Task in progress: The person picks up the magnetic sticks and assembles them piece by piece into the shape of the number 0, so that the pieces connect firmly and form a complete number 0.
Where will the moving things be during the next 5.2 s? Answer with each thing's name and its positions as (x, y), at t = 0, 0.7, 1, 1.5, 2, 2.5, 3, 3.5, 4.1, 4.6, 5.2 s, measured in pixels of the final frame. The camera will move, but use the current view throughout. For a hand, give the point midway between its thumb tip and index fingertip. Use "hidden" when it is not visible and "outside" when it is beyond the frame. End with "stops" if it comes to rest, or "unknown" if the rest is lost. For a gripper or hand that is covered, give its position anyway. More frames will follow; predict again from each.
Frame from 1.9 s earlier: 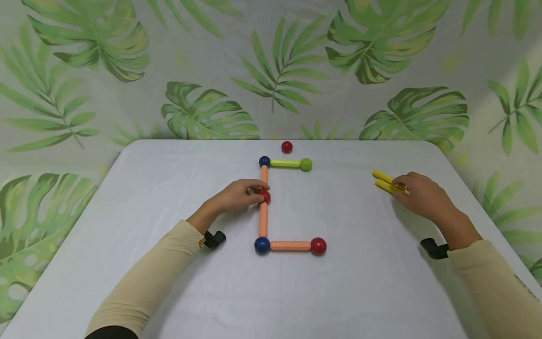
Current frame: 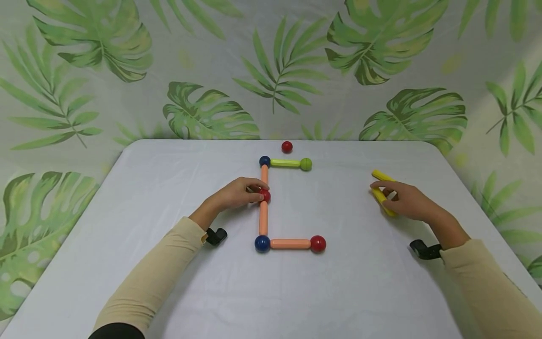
yellow magnetic stick: (384, 202) (357, 198) (339, 200) (321, 216) (320, 217) (317, 217) stops
right hand: (379, 195) (356, 192) (339, 193) (322, 208) (322, 209) (321, 206) (320, 205) (320, 201) (312, 173) (298, 153) (291, 149)

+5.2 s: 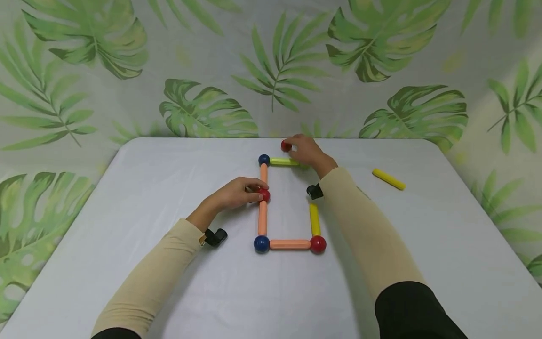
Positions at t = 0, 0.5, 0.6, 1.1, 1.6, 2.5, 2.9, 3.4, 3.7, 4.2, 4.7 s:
red magnetic ball: (286, 146) (290, 149) (291, 149) (294, 149) (303, 151) (312, 194) stops
right hand: (291, 148) (294, 149) (294, 149) (293, 149) (300, 153) (314, 193) (313, 196) (314, 195) (314, 195) (319, 203) (315, 210)

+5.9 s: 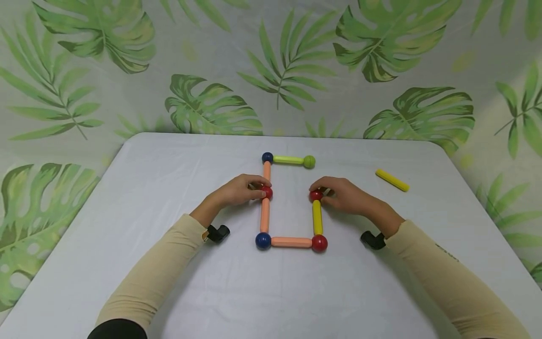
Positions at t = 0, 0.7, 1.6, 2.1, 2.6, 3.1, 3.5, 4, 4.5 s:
yellow magnetic stick: (392, 181) (392, 181) (392, 181) (391, 182) (390, 182) (390, 188) (384, 187) (346, 171) (326, 167)
right hand: (319, 195) (318, 196) (329, 187) (377, 169) (389, 177) (386, 184) (378, 178) (347, 160) (328, 158)

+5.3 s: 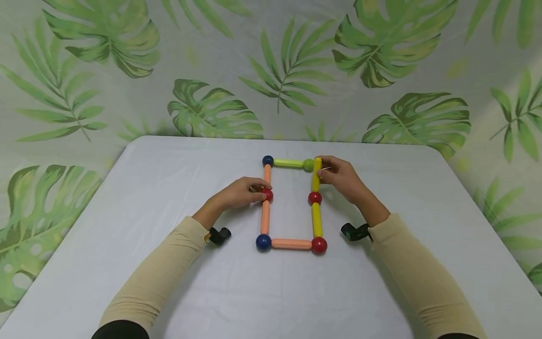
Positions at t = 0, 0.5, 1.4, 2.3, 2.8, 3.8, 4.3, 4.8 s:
yellow magnetic stick: (318, 220) (318, 220) (318, 220) (316, 222) (317, 210) (314, 197) stops
yellow magnetic stick: (317, 175) (316, 175) (313, 178) (311, 180) (310, 171) (309, 162) stops
red magnetic ball: (315, 199) (315, 199) (315, 199) (315, 199) (314, 189) (311, 178) stops
magnetic stick and ball assembly: (267, 201) (267, 201) (267, 201) (266, 201) (267, 192) (268, 180) stops
left hand: (272, 192) (272, 192) (272, 192) (272, 192) (273, 184) (274, 173) stops

